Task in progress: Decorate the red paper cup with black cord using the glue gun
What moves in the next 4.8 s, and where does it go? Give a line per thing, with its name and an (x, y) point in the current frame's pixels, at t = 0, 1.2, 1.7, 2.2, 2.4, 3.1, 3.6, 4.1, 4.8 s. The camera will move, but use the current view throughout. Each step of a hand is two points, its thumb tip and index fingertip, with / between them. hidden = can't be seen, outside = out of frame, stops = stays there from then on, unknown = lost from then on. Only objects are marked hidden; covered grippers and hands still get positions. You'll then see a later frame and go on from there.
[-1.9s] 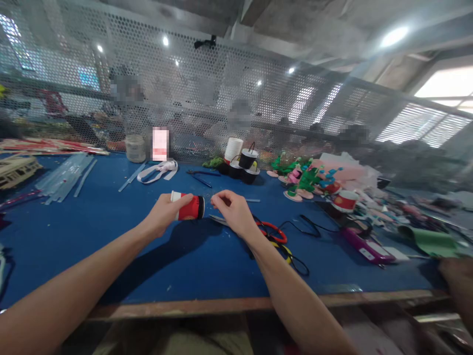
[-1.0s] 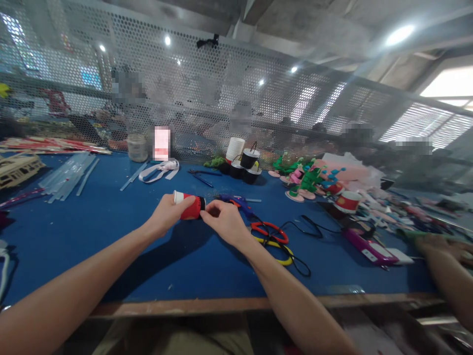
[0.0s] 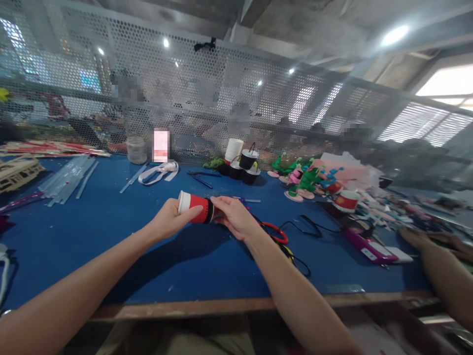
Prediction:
red paper cup: (196, 208) (193, 214) (192, 215) (191, 218) (190, 218) (186, 217) stops
blue hot glue gun: (240, 201) (240, 201) (240, 201) (234, 199) (236, 184) (227, 210) (227, 213) (226, 215) (225, 217)
black cord: (210, 209) (205, 215) (204, 213) (199, 212) (199, 212) (193, 207) stops
right hand: (210, 196)/(213, 206) (207, 201)/(197, 196) (237, 180)/(231, 181) (238, 207)/(239, 203) (235, 198)/(236, 195) (222, 220)/(230, 231) (222, 224)/(233, 235) (223, 226)/(236, 236) (225, 228)/(237, 238)

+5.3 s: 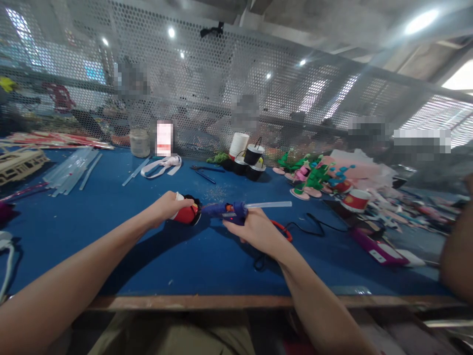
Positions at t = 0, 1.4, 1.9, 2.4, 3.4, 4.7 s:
right hand: (226, 222)/(237, 233) (227, 218)/(235, 229) (227, 217)/(235, 228) (228, 217)/(237, 229) (226, 223)/(241, 235) (222, 213)/(229, 224)

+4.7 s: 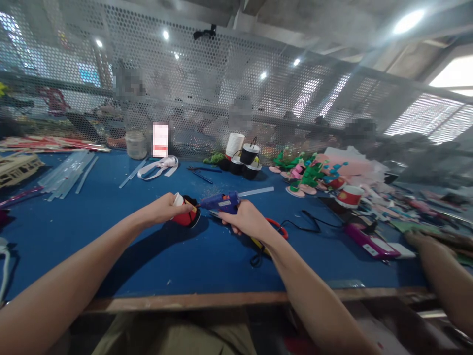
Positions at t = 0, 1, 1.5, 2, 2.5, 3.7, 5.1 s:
red paper cup: (186, 212) (194, 204) (193, 209) (194, 209) (197, 213) (198, 214) (193, 203)
blue hot glue gun: (224, 202) (231, 195) (241, 199) stops
black cord: (193, 202) (209, 209) (195, 195) (205, 194) (207, 198) (200, 197) (210, 202)
left hand: (196, 209)/(179, 217) (199, 211)/(181, 219) (204, 220)/(192, 228) (204, 205)/(186, 216) (205, 214)/(188, 222) (203, 215)/(188, 224) (200, 205)/(194, 215)
right hand: (219, 213)/(226, 224) (235, 191)/(238, 197) (199, 203)/(201, 207) (218, 188)/(217, 185) (214, 189)/(213, 186) (206, 200)/(205, 199) (218, 187)/(218, 196)

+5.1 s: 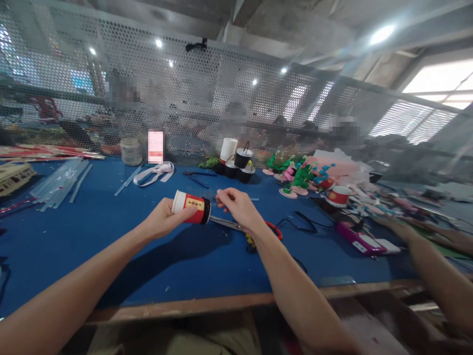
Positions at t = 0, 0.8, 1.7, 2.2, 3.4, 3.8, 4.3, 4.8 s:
red paper cup: (191, 208) (184, 209) (188, 216) (185, 213) (182, 218) stops
blue hot glue gun: (237, 203) (237, 203) (237, 203) (237, 203) (222, 208) (221, 212) stops
black cord: (207, 207) (197, 206) (197, 212) (193, 204) stops
left hand: (198, 210)/(192, 220) (193, 199)/(191, 207) (202, 212)/(194, 218) (195, 210)/(189, 218) (192, 211)/(182, 219) (195, 212)/(186, 220) stops
right hand: (214, 192)/(214, 200) (204, 204)/(203, 209) (204, 208)/(193, 200) (234, 189)/(232, 189) (217, 219)/(224, 224) (218, 223)/(231, 234) (219, 223)/(237, 239) (219, 224)/(236, 239)

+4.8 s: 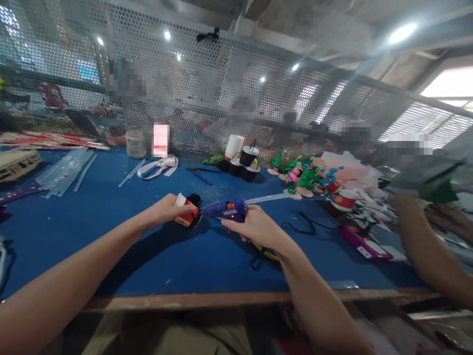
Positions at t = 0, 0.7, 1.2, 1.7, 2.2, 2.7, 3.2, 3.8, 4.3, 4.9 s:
right hand: (222, 219)/(239, 235) (224, 218)/(236, 230) (224, 218)/(237, 231) (223, 221)/(235, 235) (225, 217)/(236, 229) (225, 216)/(236, 228) (224, 217)/(236, 228) (222, 223)/(234, 233) (223, 215)/(234, 227) (224, 212)/(231, 217)

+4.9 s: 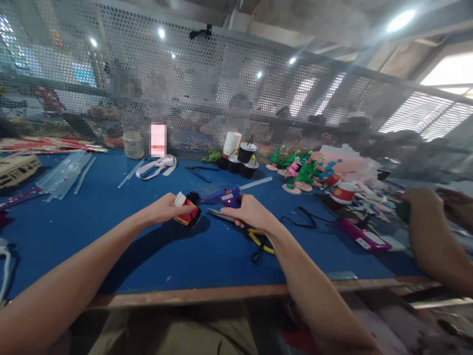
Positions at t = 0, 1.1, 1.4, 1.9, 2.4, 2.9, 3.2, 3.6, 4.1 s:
blue hot glue gun: (225, 197) (242, 199) stops
black cord: (194, 198) (192, 196) (194, 196) (203, 200) (205, 205) (205, 204) (203, 206) (202, 206) (198, 209)
left hand: (196, 209)/(183, 216) (194, 214)/(182, 220) (199, 212)/(185, 218) (200, 209)/(193, 215) (201, 210)/(191, 217) (199, 206)/(193, 212) (197, 201)/(195, 206) (197, 199)/(194, 204) (194, 191)/(189, 203)
right hand: (222, 209)/(229, 213) (189, 208)/(193, 209) (199, 200)/(201, 203) (207, 196)/(207, 191) (205, 198)/(204, 195) (210, 197)/(203, 196) (210, 202)/(200, 195) (208, 201)/(199, 197) (203, 204)/(193, 202)

